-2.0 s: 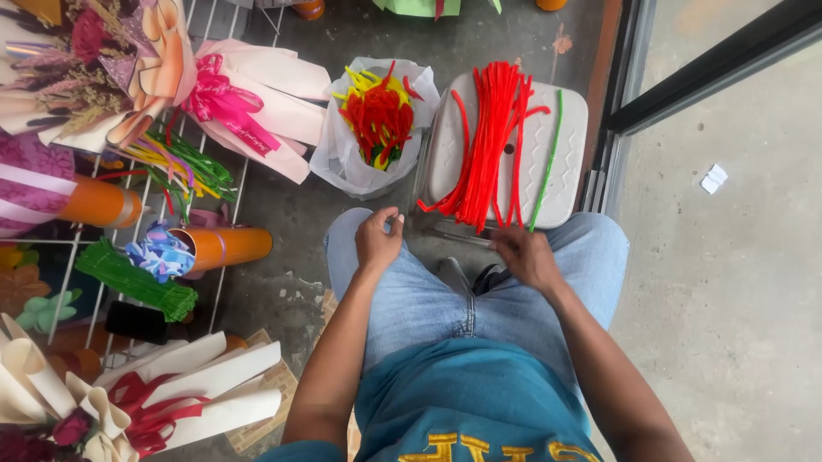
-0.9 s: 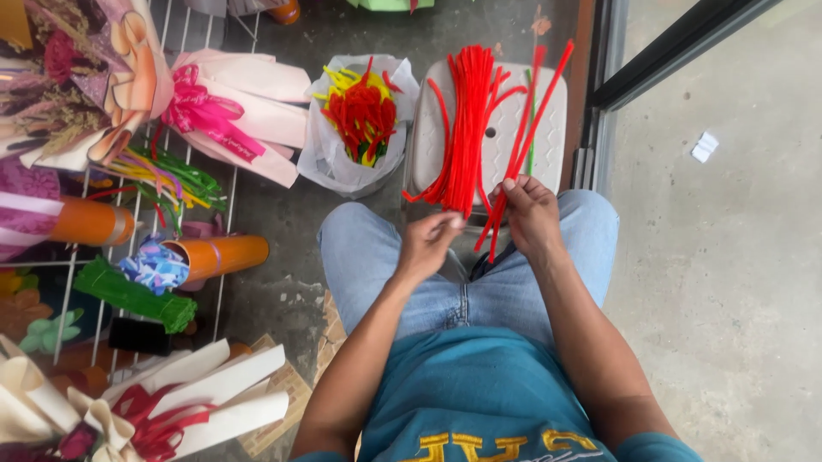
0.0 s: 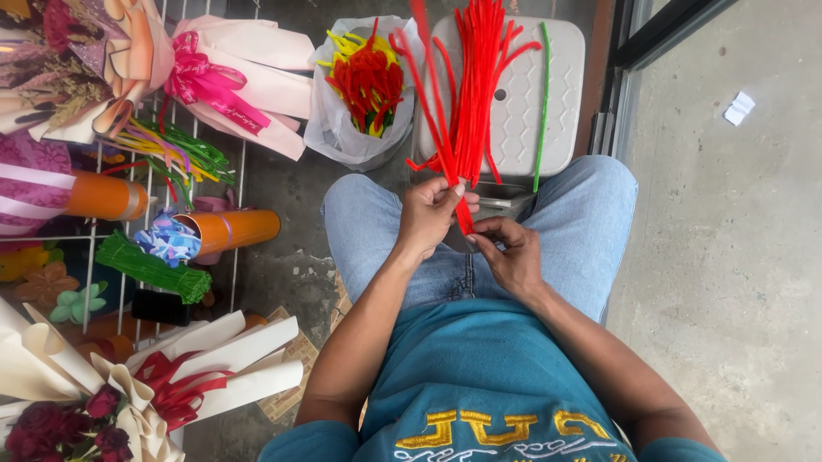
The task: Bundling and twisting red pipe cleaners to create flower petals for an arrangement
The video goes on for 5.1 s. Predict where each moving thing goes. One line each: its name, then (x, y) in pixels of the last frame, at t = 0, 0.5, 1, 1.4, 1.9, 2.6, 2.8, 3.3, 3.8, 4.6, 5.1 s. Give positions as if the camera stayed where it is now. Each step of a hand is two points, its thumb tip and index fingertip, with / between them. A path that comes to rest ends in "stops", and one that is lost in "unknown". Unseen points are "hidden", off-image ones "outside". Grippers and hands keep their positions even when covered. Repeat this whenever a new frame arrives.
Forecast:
pair of red pipe cleaners: (443, 144) (445, 139) (488, 169) (512, 177) (498, 190) (480, 203) (487, 183) (488, 217) (480, 221) (472, 200) (471, 203)
left hand: (465, 186)/(469, 178) (470, 189)/(472, 177) (465, 222)/(471, 218) (457, 250)/(466, 241) (488, 212)/(493, 207) (473, 204)/(469, 209) (476, 199)/(480, 201) (484, 197)/(489, 201) (475, 201)/(476, 208) (462, 195)/(467, 191) (462, 194)/(467, 198)
right hand: (468, 236)/(474, 225) (465, 233)/(471, 224) (483, 196)/(481, 198) (503, 174)/(497, 192) (491, 186)/(489, 209) (491, 206)/(486, 203) (498, 173)/(484, 177) (487, 160)/(476, 161) (475, 176)/(465, 191) (469, 206)/(466, 221) (474, 208)/(471, 223)

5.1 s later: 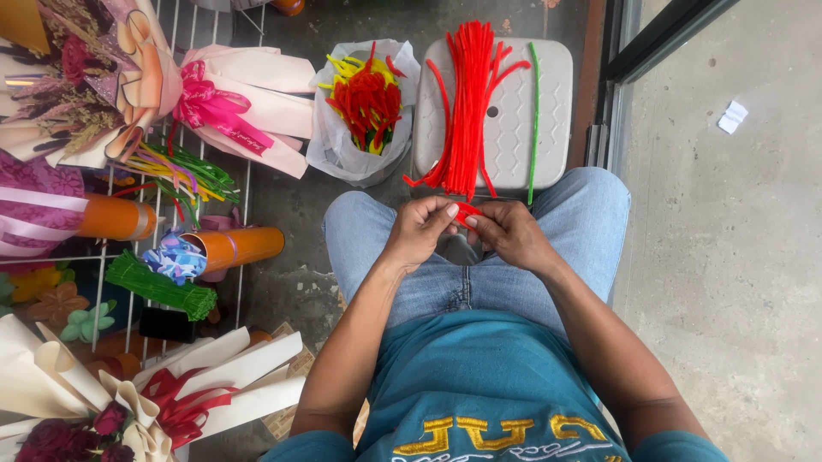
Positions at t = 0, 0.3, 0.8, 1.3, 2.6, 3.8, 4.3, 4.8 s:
pair of red pipe cleaners: (465, 214) (469, 217) (468, 205) hidden (443, 205) (511, 212) (514, 191) (525, 191)
pair of red pipe cleaners: hidden hidden hidden hidden hidden (462, 213) (481, 219) (487, 208)
left hand: (455, 206)/(461, 209) (464, 213)/(466, 215) (470, 208)/(474, 211) (481, 243)/(465, 248) (435, 185)/(454, 192) (470, 212)/(455, 200) (489, 224)/(494, 217) (468, 221)/(474, 215)
right hand: (468, 219)/(466, 234) (471, 218)/(474, 238) (466, 221)/(462, 189) (475, 244)/(496, 259) (460, 239)/(471, 250) (497, 202)/(489, 199) (492, 188)/(489, 193) (502, 187)/(501, 194)

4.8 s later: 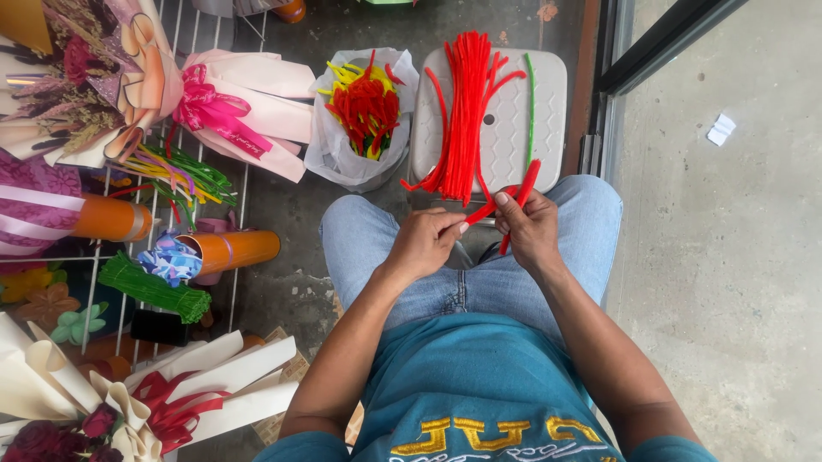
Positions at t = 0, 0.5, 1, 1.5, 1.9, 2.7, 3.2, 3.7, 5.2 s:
pair of red pipe cleaners: (521, 196) (550, 223) (518, 197) (501, 209) (498, 212) (493, 229) (483, 230) (458, 235) (519, 214)
pair of red pipe cleaners: (484, 212) (470, 222) (480, 217) (470, 213) (464, 196) (465, 226) (457, 225) (460, 216) (436, 224)
left hand: (465, 224)/(471, 218) (461, 223)/(452, 229) (477, 220)/(482, 224) (476, 216)/(481, 217) (473, 205)/(479, 204) (458, 223)/(461, 221) (451, 218)/(451, 214) (463, 222)/(461, 216) (428, 198)/(449, 197)
right hand: (500, 192)/(498, 198) (479, 229)/(478, 223) (482, 199)/(483, 203) (473, 196)/(469, 198) (472, 205)/(463, 226) (476, 232)/(480, 252) (467, 231)/(473, 249) (466, 236)/(462, 212) (504, 194)/(480, 188)

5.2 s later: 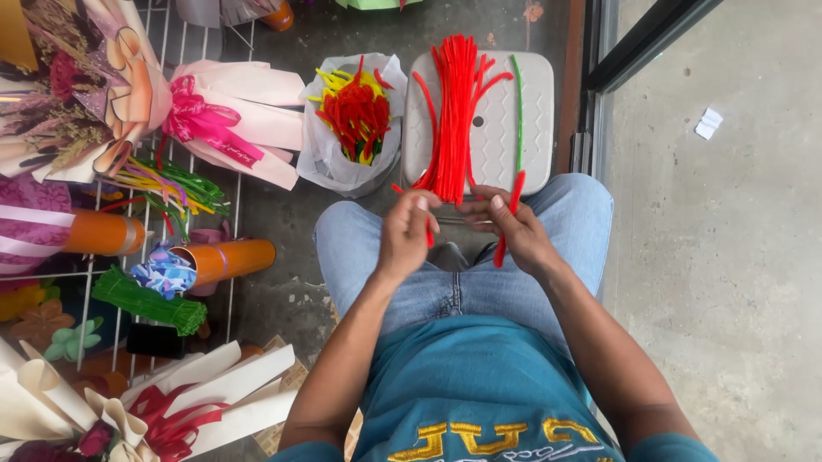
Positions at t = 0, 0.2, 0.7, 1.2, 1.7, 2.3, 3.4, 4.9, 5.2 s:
pair of red pipe cleaners: (510, 216) (499, 210) (488, 207) (484, 214) (463, 228) (480, 228) (470, 245) (475, 220) (467, 225)
pair of red pipe cleaners: (428, 228) (468, 237) (449, 233) (449, 230) (452, 230) (456, 231) (439, 238) (441, 221) (440, 216)
left hand: (419, 202)/(440, 201) (489, 229)/(493, 224) (467, 226)/(467, 221) (460, 231)/(464, 226) (452, 235)/(456, 232) (476, 228)/(480, 235) (468, 243)/(468, 250) (468, 207)/(470, 215) (462, 206)/(463, 207)
right hand: (494, 197)/(470, 191) (484, 198)/(456, 185) (472, 207)/(470, 204) (485, 210)/(489, 190) (469, 228)/(472, 230) (482, 196)/(474, 198) (467, 253)/(468, 271) (478, 232)/(472, 239) (467, 234)/(460, 228)

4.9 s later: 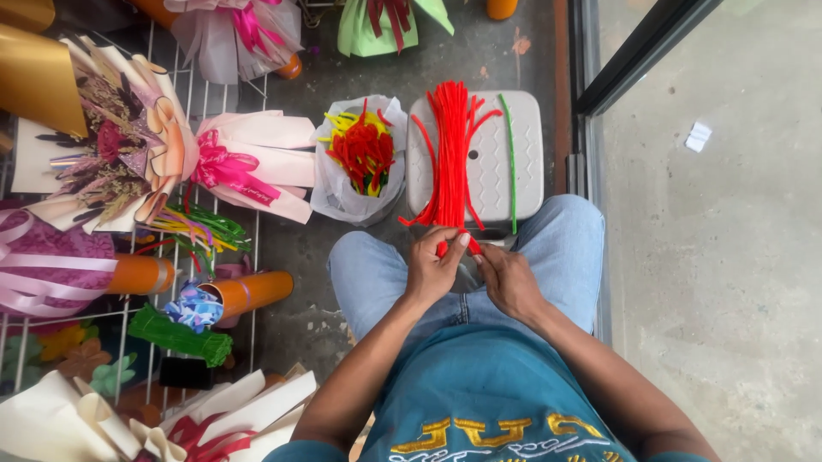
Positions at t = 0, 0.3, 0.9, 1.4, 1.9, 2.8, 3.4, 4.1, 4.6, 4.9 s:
pair of red pipe cleaners: (473, 245) (465, 251) (449, 238) (426, 225) (421, 235) (415, 239) (408, 244) (409, 244) (400, 242) (409, 188)
pair of red pipe cleaners: (442, 249) (441, 244) (424, 238) (399, 230) (393, 238) (386, 242) (379, 248) (380, 247) (366, 244) (379, 201)
single red pipe cleaner with hooked end: (434, 171) (434, 171) (434, 171) (434, 171) (434, 171) (434, 171) (434, 171) (434, 171) (421, 147) (468, 210)
large bundle of red pipe cleaners: (451, 155) (451, 155) (451, 155) (451, 155) (451, 155) (448, 153) (464, 140) (454, 136) stops
left hand: (465, 235)/(467, 241) (459, 235)/(460, 235) (444, 233)/(445, 232) (415, 218)/(420, 221) (412, 225)/(415, 228) (406, 231)/(409, 232) (400, 234)/(404, 236) (401, 234)/(405, 235) (387, 231)/(393, 231) (401, 183)/(400, 173)
right hand: (477, 256)/(472, 262) (466, 258)/(460, 253) (459, 251)/(457, 248) (452, 196)/(453, 195) (464, 178)/(466, 176) (459, 159)/(466, 157) (452, 177)/(479, 147) (417, 177)/(421, 158) (417, 159)/(409, 147) (452, 195)/(450, 191)

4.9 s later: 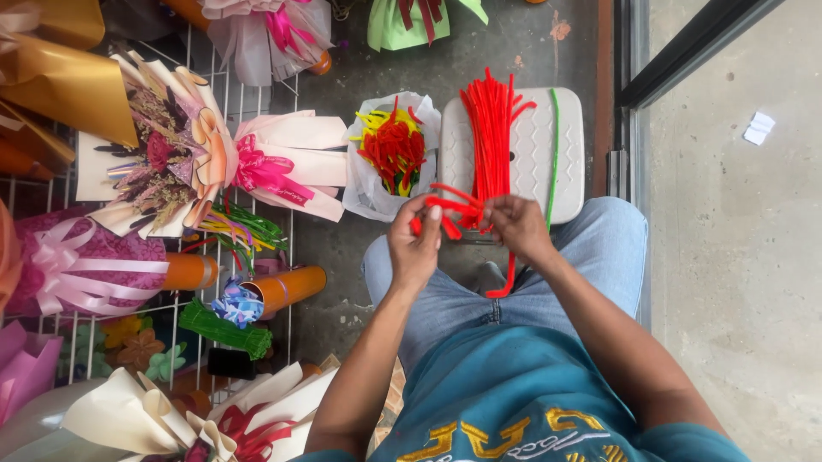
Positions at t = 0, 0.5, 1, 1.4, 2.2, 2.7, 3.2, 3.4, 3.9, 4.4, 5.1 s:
pair of red pipe cleaners: (446, 213) (479, 213) (480, 229) (481, 241) (488, 248) (495, 249) (487, 246) (488, 244) (490, 242) (485, 226) (484, 220)
pair of red pipe cleaners: (416, 226) (452, 222) (449, 224) (454, 232) (457, 239) (452, 243) (452, 242) (451, 238) stops
single red pipe cleaner with hooked end: (503, 228) (504, 235) (509, 219) (509, 221) (516, 218) (519, 228) (521, 223) (517, 220) (516, 223) (514, 220) (507, 227)
left hand: (439, 209)/(437, 197) (480, 208)/(480, 197) (478, 218)/(474, 215) (486, 231)/(483, 226) (482, 231)/(489, 234) (479, 248)/(479, 248) (486, 246)/(485, 244) (483, 235)/(481, 234) (482, 230)/(485, 229) (479, 232)/(484, 231) (479, 214)/(483, 210)
right hand: (488, 211)/(485, 207) (483, 219)/(478, 220) (484, 226)/(486, 217) (491, 228)/(485, 225) (491, 228)/(491, 224) (495, 242)/(491, 242) (503, 242)/(498, 231) (493, 234)/(492, 224) (490, 234)/(489, 231) (492, 225)/(491, 220) (493, 212)/(487, 218)

